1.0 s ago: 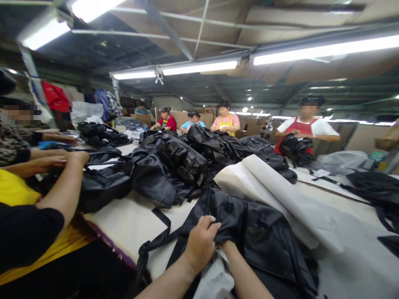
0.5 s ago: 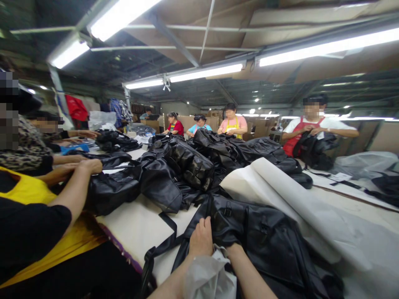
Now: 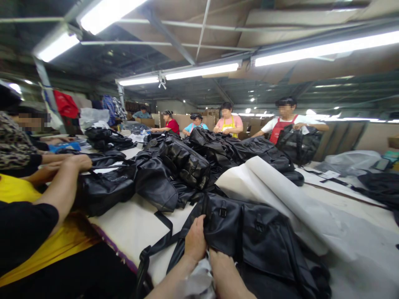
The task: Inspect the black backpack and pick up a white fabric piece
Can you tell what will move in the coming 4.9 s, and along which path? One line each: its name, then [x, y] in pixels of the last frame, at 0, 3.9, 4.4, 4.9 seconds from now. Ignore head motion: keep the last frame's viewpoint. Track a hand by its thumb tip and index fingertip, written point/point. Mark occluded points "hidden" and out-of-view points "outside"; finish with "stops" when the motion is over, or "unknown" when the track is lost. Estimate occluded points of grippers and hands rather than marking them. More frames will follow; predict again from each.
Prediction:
black backpack: [246, 245] hidden hidden [227, 229]

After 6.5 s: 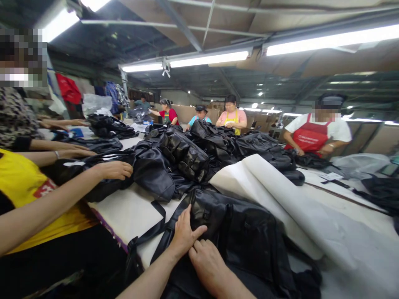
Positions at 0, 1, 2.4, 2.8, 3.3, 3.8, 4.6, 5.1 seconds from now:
black backpack: [228, 245] [223, 263] [235, 275] [229, 261] [230, 257] [239, 261] [239, 258] [218, 247]
left hand: [201, 225]/[190, 206] [196, 218]/[193, 208] [247, 220]/[251, 211] [249, 212]/[251, 208] [245, 206]/[245, 208] [245, 202]/[243, 206] [263, 247]/[269, 242] [231, 262]/[239, 265]
right hand: [195, 256]/[191, 257] [250, 269]/[251, 265] [281, 279]/[278, 277] [272, 280]/[261, 249] [271, 270]/[258, 246] [270, 263]/[262, 244] outside unknown

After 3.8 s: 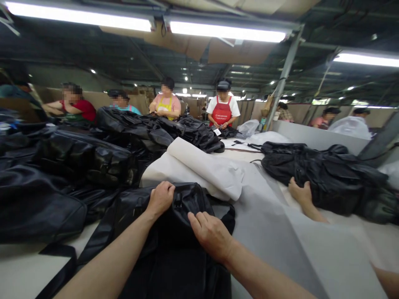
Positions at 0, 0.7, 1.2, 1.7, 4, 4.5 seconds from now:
black backpack: [171, 243] [159, 242] [132, 250] [129, 258] stops
white fabric sheet: [195, 169] [195, 169] [196, 169] [198, 169] hidden [77, 223]
left hand: [174, 186]/[174, 190] [185, 218]/[190, 211] [166, 249]/[173, 245] [167, 241]/[172, 239] unknown
right hand: [196, 226]/[188, 215] [288, 185]/[277, 189] unknown

